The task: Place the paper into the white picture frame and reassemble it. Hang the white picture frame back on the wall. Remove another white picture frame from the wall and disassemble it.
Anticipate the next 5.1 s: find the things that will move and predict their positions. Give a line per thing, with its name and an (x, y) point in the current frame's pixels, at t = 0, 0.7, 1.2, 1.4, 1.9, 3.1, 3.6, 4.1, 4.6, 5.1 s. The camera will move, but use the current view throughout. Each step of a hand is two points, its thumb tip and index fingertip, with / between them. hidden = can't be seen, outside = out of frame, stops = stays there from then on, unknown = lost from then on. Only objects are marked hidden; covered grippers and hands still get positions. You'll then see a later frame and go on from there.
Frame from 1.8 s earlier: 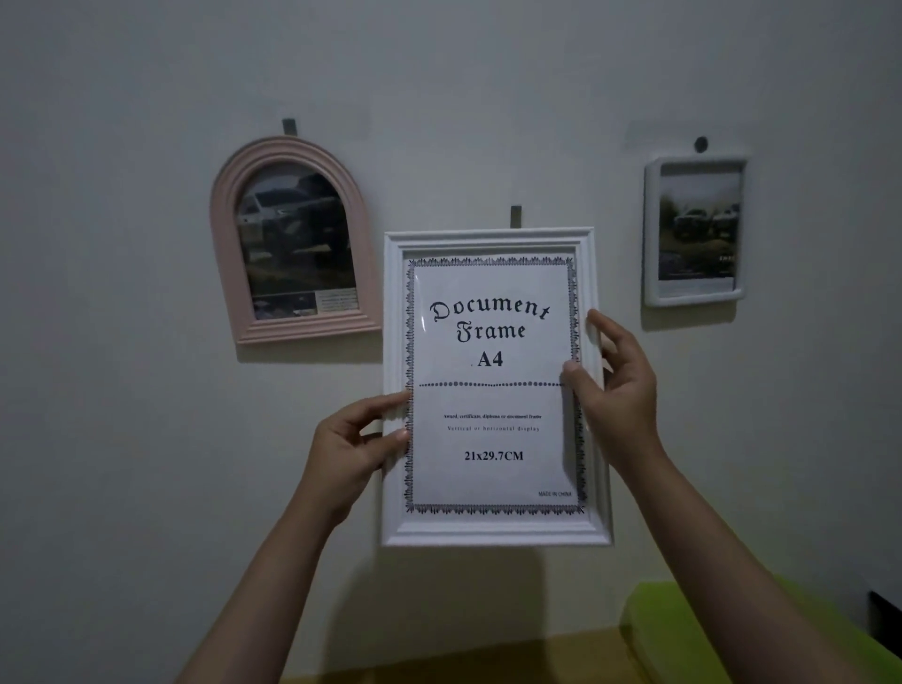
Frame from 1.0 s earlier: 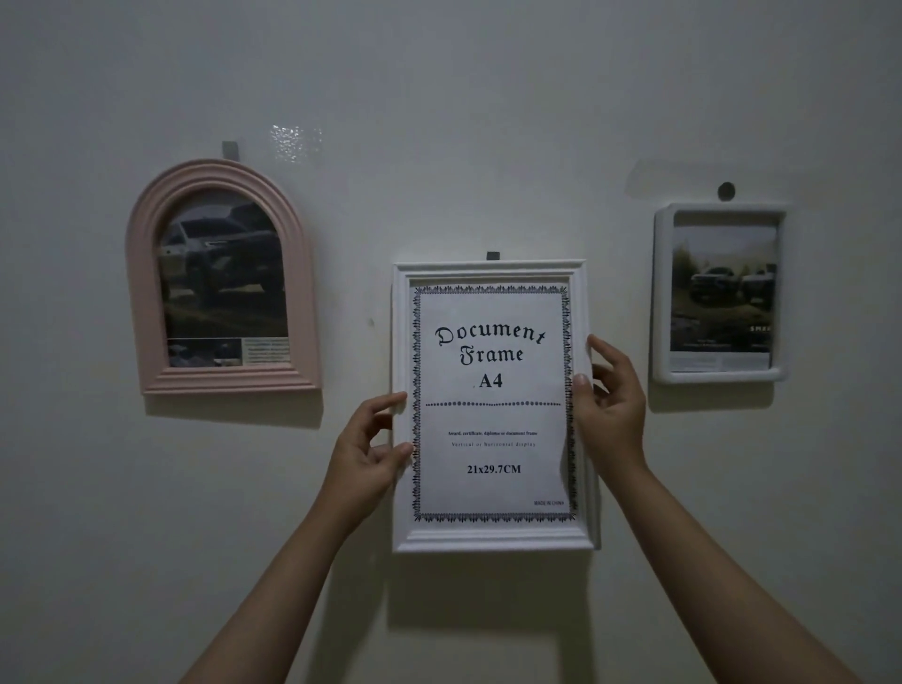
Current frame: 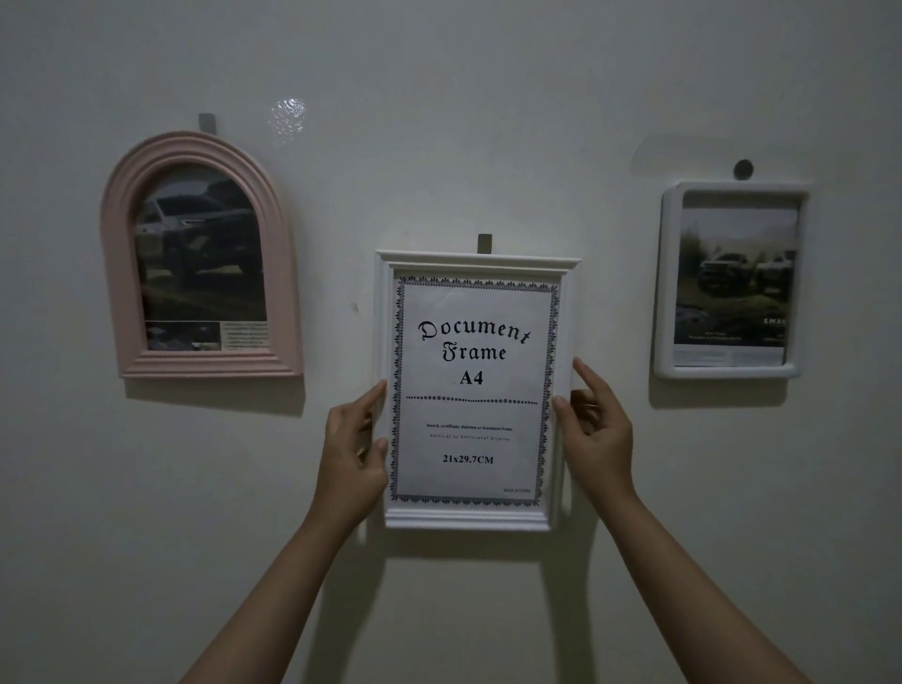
small white rounded picture frame: (733, 281) (733, 281) (733, 281) (733, 281) (736, 283) outside outside outside outside outside
truck brochure sheet with pale sky: (736, 282) (736, 282) (736, 282) (736, 282) (737, 285) outside outside outside hidden hidden
left hand: (381, 438)/(384, 380) (403, 459)/(392, 398) (618, 389)/(607, 327) (683, 358)/(667, 304) (687, 346)/(681, 289) outside outside outside outside outside
right hand: (557, 400)/(575, 359) (578, 430)/(615, 386) (752, 370)/(793, 326) (794, 344)/(831, 296) (763, 328)/(797, 277) outside outside outside outside outside

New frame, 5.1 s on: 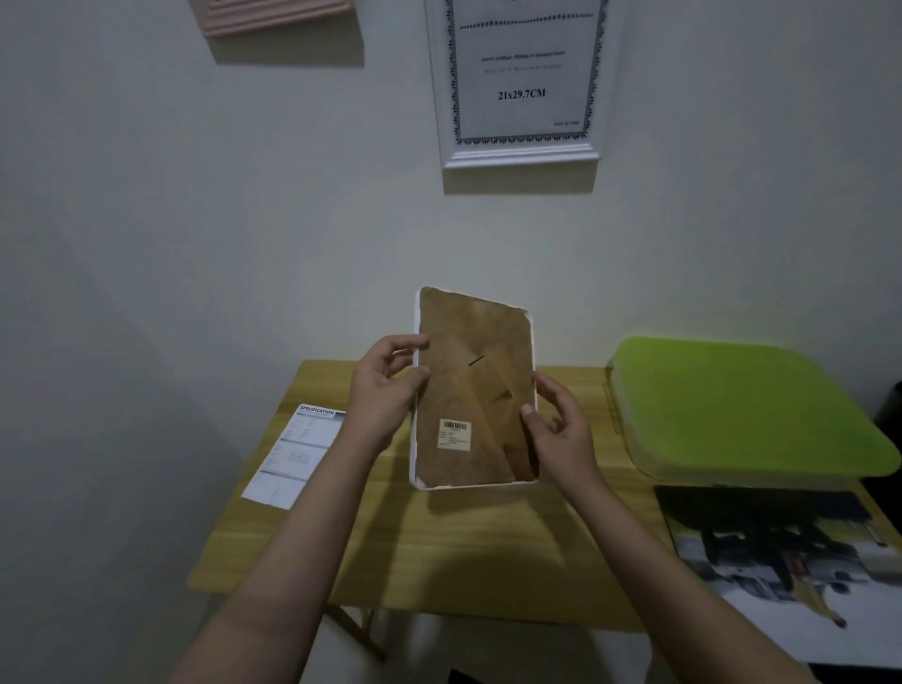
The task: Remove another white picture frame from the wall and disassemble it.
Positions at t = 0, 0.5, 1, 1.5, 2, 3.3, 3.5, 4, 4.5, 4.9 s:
small white rounded picture frame: (474, 392) (495, 461) (509, 519) (514, 513) (512, 509) (514, 518) (508, 514) (460, 496) (450, 504) (449, 500)
brown frame backing board: (475, 392) (495, 460) (509, 519) (513, 514) (512, 512) (513, 518) (507, 513) (460, 494) (452, 500) (450, 496)
left hand: (423, 370)/(426, 343) (439, 457)/(436, 423) (480, 547)/(461, 494) (473, 492)/(463, 465) (476, 467)/(465, 446) (460, 469)/(462, 454) (456, 458)/(452, 449) (411, 474)/(407, 439) (395, 490)/(407, 461) (398, 484)/(406, 449)
right hand: (524, 406)/(531, 374) (534, 471)/(548, 438) (539, 547)/(560, 513) (545, 489)/(557, 463) (536, 474)/(551, 452) (530, 477)/(545, 456) (533, 477)/(544, 460) (507, 478)/(516, 452) (491, 489)/(503, 467) (490, 499)/(502, 478)

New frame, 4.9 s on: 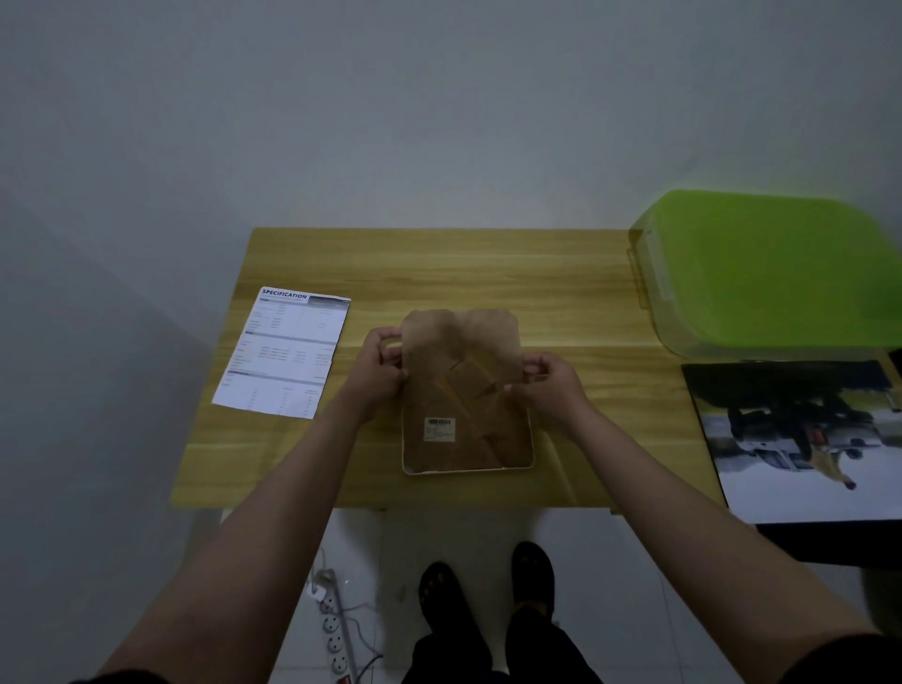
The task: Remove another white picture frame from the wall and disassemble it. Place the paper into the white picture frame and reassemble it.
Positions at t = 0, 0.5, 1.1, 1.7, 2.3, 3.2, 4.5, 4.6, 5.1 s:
small white rounded picture frame: (465, 396) (427, 388) stops
brown frame backing board: (464, 389) (449, 375) (431, 362) (577, 384) (593, 393) stops
truck brochure sheet with pale sky: hidden hidden hidden (422, 384) (422, 384) (428, 385) (431, 382) (431, 380) (473, 358)
left hand: (400, 380)/(406, 339) (391, 383)/(386, 316) (384, 371)/(370, 315) (553, 396)/(546, 383) (585, 436)/(563, 398) (411, 380)/(380, 344) (406, 395)/(375, 326) (404, 391)/(374, 331) (419, 366)/(424, 348)
right hand: (508, 390)/(520, 365) (490, 404)/(504, 343) (472, 393)/(497, 336) (624, 427)/(626, 373) (637, 424)/(641, 402) (456, 382)/(473, 331) (459, 384)/(458, 347) (464, 377)/(460, 343) (517, 355)/(518, 317)

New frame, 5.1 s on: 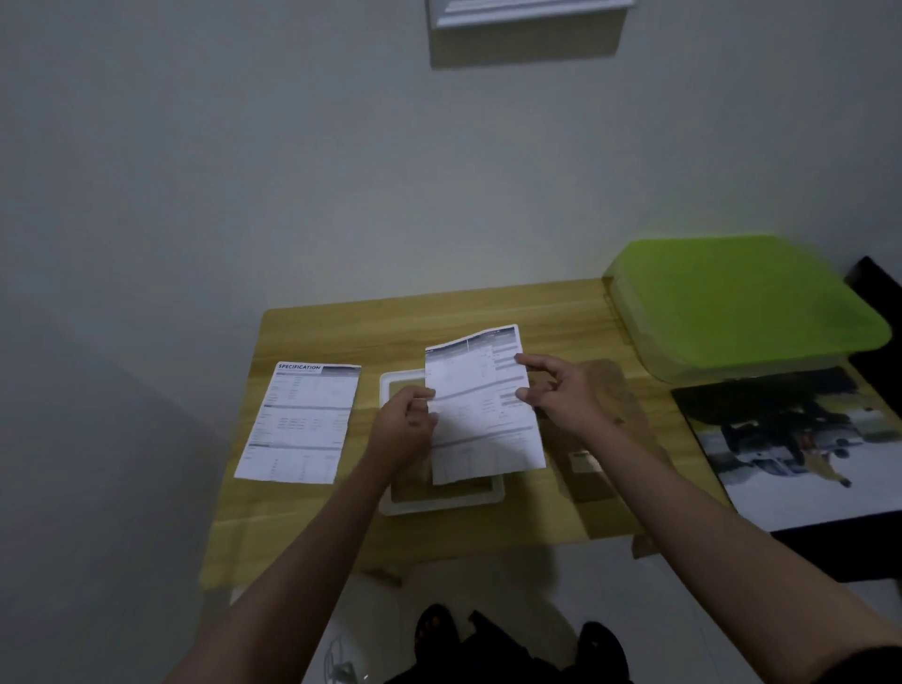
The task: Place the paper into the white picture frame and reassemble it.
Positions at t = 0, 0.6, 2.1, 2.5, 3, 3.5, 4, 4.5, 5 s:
truck brochure sheet with pale sky: (482, 405) (761, 443) (789, 441) stops
truck brochure sheet with forest and Specification heading: (300, 420) (300, 420) (300, 420) (312, 417) (310, 421) (396, 410) (444, 435) (442, 434) (436, 436)
left hand: (435, 416)/(437, 399) (723, 446)/(723, 430) (430, 421)/(409, 392) (275, 438)/(257, 435) (261, 444)/(254, 431) (346, 441)/(347, 420) (397, 454)/(396, 443) (396, 451)/(394, 440) (498, 434)/(493, 421)
right hand: (523, 396)/(520, 362) (831, 446)/(824, 417) (486, 382)/(476, 382) (331, 428)/(349, 402) (342, 423)/(341, 402) (432, 409)/(434, 391) (489, 437)/(489, 415) (481, 444)/(482, 422) (565, 434)/(569, 420)

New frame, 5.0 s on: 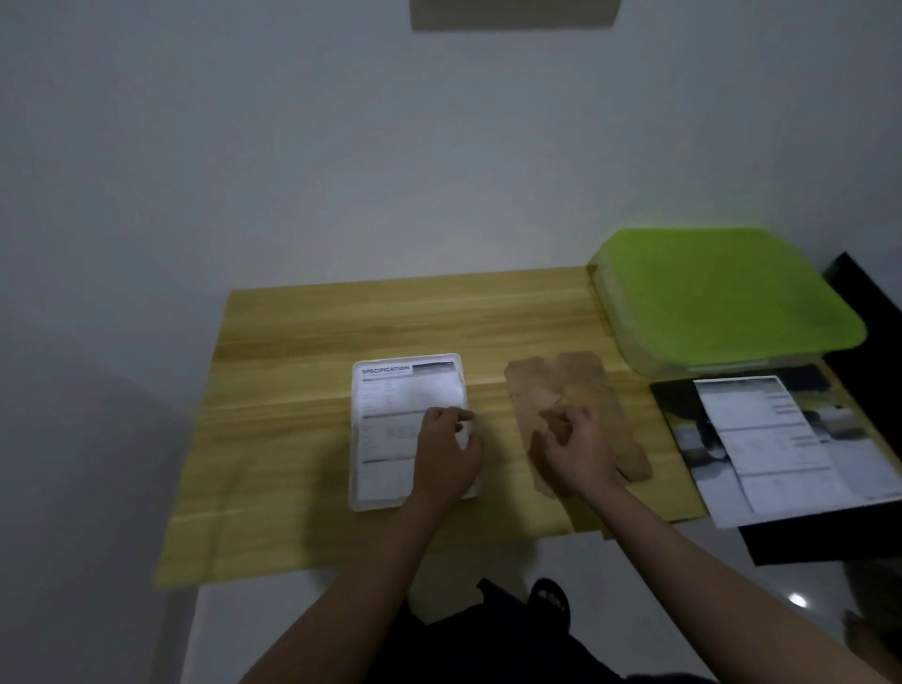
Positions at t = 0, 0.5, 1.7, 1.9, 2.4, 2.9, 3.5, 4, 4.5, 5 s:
small white rounded picture frame: (411, 430) (411, 430) (411, 430) (411, 430) (411, 430) (411, 430) (411, 430) (411, 430) (417, 417) (415, 328)
brown frame backing board: (574, 413) (574, 419) (417, 428) (415, 428) (415, 428) (416, 428) (416, 427) (419, 429) (422, 419) (427, 331)
left hand: (476, 430)/(471, 415) (568, 449)/(543, 421) (380, 468)/(366, 436) (379, 466)/(364, 436) (376, 466)/(363, 435) (375, 481)/(361, 433) (380, 476)/(362, 432) (386, 406)/(365, 363) (373, 405)/(364, 364) (368, 302)/(370, 247)
right hand: (544, 429)/(548, 414) (617, 445)/(619, 414) (433, 460)/(459, 406) (429, 463)/(456, 410) (429, 462)/(455, 412) (454, 477)/(461, 408) (447, 465)/(456, 407) (442, 398)/(445, 361) (445, 386)/(449, 357) (424, 317)/(453, 265)

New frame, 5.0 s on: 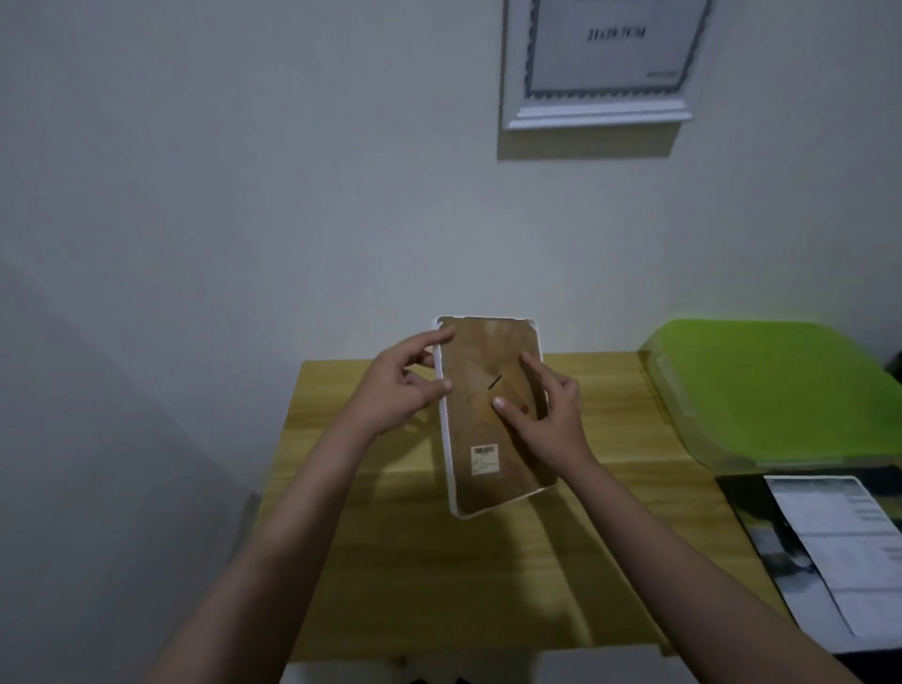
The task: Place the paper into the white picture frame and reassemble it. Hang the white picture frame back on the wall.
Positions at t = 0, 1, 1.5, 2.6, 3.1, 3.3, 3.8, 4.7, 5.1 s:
small white rounded picture frame: (495, 412) (515, 306) (535, 219) outside outside outside outside outside outside
truck brochure sheet with forest and Specification heading: hidden (516, 311) (536, 223) outside outside outside outside outside outside
left hand: (449, 384)/(455, 336) (520, 227)/(521, 190) (420, 268)/(427, 230) outside outside outside outside outside (893, 164)/(832, 113)
right hand: (496, 399)/(524, 352) (575, 327)/(576, 291) (632, 264)/(638, 227) outside outside outside outside outside outside

